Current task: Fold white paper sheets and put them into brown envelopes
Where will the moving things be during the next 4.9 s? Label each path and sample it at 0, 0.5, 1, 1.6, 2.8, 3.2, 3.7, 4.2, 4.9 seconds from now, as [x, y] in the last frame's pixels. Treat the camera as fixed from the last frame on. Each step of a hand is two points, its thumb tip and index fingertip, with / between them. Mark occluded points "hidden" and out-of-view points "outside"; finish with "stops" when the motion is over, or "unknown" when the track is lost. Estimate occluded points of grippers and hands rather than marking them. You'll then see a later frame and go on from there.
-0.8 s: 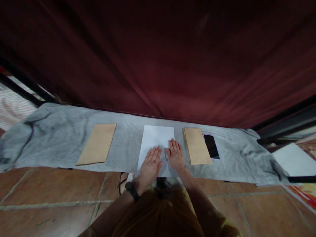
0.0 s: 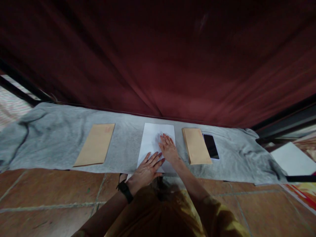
white paper sheet: [157, 147] [158, 147] [158, 147] [158, 147] [154, 155] [155, 147] [155, 143] stops
left hand: [161, 173]/[165, 161] [159, 175]/[167, 164] [159, 174]/[166, 164] [141, 173]/[148, 162] [134, 173]/[144, 170] [140, 150]/[139, 155] [142, 142]/[140, 147] [141, 145]/[139, 149] [141, 144]/[139, 145]
right hand: [159, 145]/[159, 137] [154, 138]/[152, 132] [163, 134]/[164, 127] [170, 167]/[169, 156] [172, 171]/[165, 168] [171, 152]/[170, 156] [171, 147]/[171, 149] [171, 146]/[172, 147] [171, 144]/[174, 145]

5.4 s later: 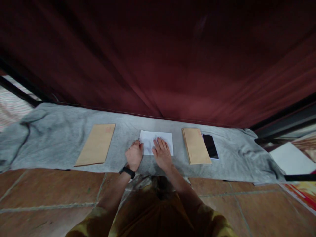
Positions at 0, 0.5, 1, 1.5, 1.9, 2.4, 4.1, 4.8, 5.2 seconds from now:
white paper sheet: [156, 143] [155, 143] [155, 143] [155, 143] [154, 143] [157, 143] [163, 144] [161, 151] [161, 149]
left hand: [142, 145]/[140, 145] [158, 146]/[158, 139] [151, 147]/[148, 139] [148, 148]/[145, 139] [148, 148]/[145, 139] [156, 145]/[153, 136] [144, 159]/[149, 147] [144, 166]/[155, 156] [145, 163]/[153, 158]
right hand: [155, 149]/[156, 141] [156, 152]/[155, 143] [160, 150]/[161, 142] [156, 145]/[158, 137] [156, 142]/[158, 134] [163, 142]/[166, 135] unknown

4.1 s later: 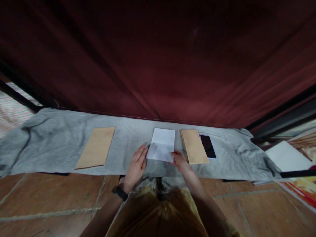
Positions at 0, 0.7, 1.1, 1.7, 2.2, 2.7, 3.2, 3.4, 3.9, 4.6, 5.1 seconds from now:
white paper sheet: [162, 145] [160, 152] [160, 151] [161, 147] stops
left hand: [143, 160]/[148, 148] [143, 167]/[154, 157] [144, 165]/[152, 159] [151, 147]/[150, 152] [150, 147]/[150, 149] [150, 146]/[150, 148] [150, 147]/[149, 148] [151, 147]/[149, 147] [150, 148]/[150, 148] [161, 147]/[160, 140] [157, 149]/[153, 140]

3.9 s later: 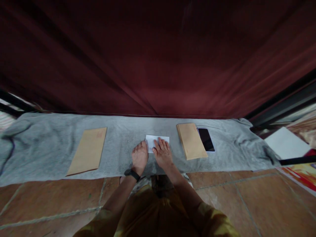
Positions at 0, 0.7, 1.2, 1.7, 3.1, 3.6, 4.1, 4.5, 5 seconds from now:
white paper sheet: [157, 144] [157, 144] [156, 144] [156, 144] [156, 144] [156, 134] [159, 142] [156, 142] [155, 147]
left hand: [145, 146]/[145, 146] [157, 145]/[155, 137] [153, 147]/[149, 138] [148, 148]/[146, 139] [147, 147]/[147, 144] [152, 142]/[151, 141] [150, 151]/[151, 146] [152, 153]/[153, 146] [156, 159]/[159, 151]
right hand: [153, 149]/[154, 141] [157, 150]/[156, 141] [162, 148]/[166, 139] [158, 148]/[160, 139] [163, 149]/[166, 140] [156, 150]/[156, 141] [167, 146]/[165, 147] [164, 149]/[167, 150] [166, 157]/[163, 158]

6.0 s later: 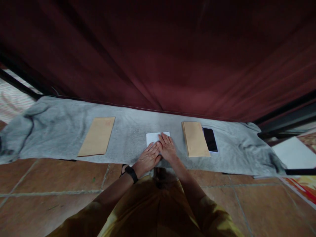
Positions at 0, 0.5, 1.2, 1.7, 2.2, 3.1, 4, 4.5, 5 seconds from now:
left hand: [160, 157]/[162, 148] [153, 153]/[153, 142] [152, 147]/[154, 138] [158, 143]/[161, 134] [156, 143]/[154, 133] [158, 146]/[153, 134] stops
right hand: [159, 143]/[158, 136] [162, 144]/[164, 135] [166, 145]/[167, 137] [159, 140]/[160, 133] [161, 142]/[164, 133] [167, 144]/[170, 135] [171, 145]/[171, 138] [171, 142]/[170, 140] [170, 141]/[168, 141]

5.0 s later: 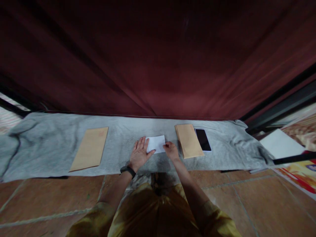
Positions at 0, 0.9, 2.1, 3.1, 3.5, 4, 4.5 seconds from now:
left hand: [154, 151]/[148, 139] [145, 149]/[144, 141] [149, 148]/[149, 144] [147, 147]/[147, 139] [158, 159]/[162, 151] [161, 166]/[163, 153] [158, 163]/[159, 152]
right hand: [165, 145]/[163, 145] [171, 144]/[170, 145] [169, 149]/[170, 142] [171, 149]/[170, 144] [171, 150]/[169, 145] [166, 149]/[163, 144] [157, 152]/[156, 146]

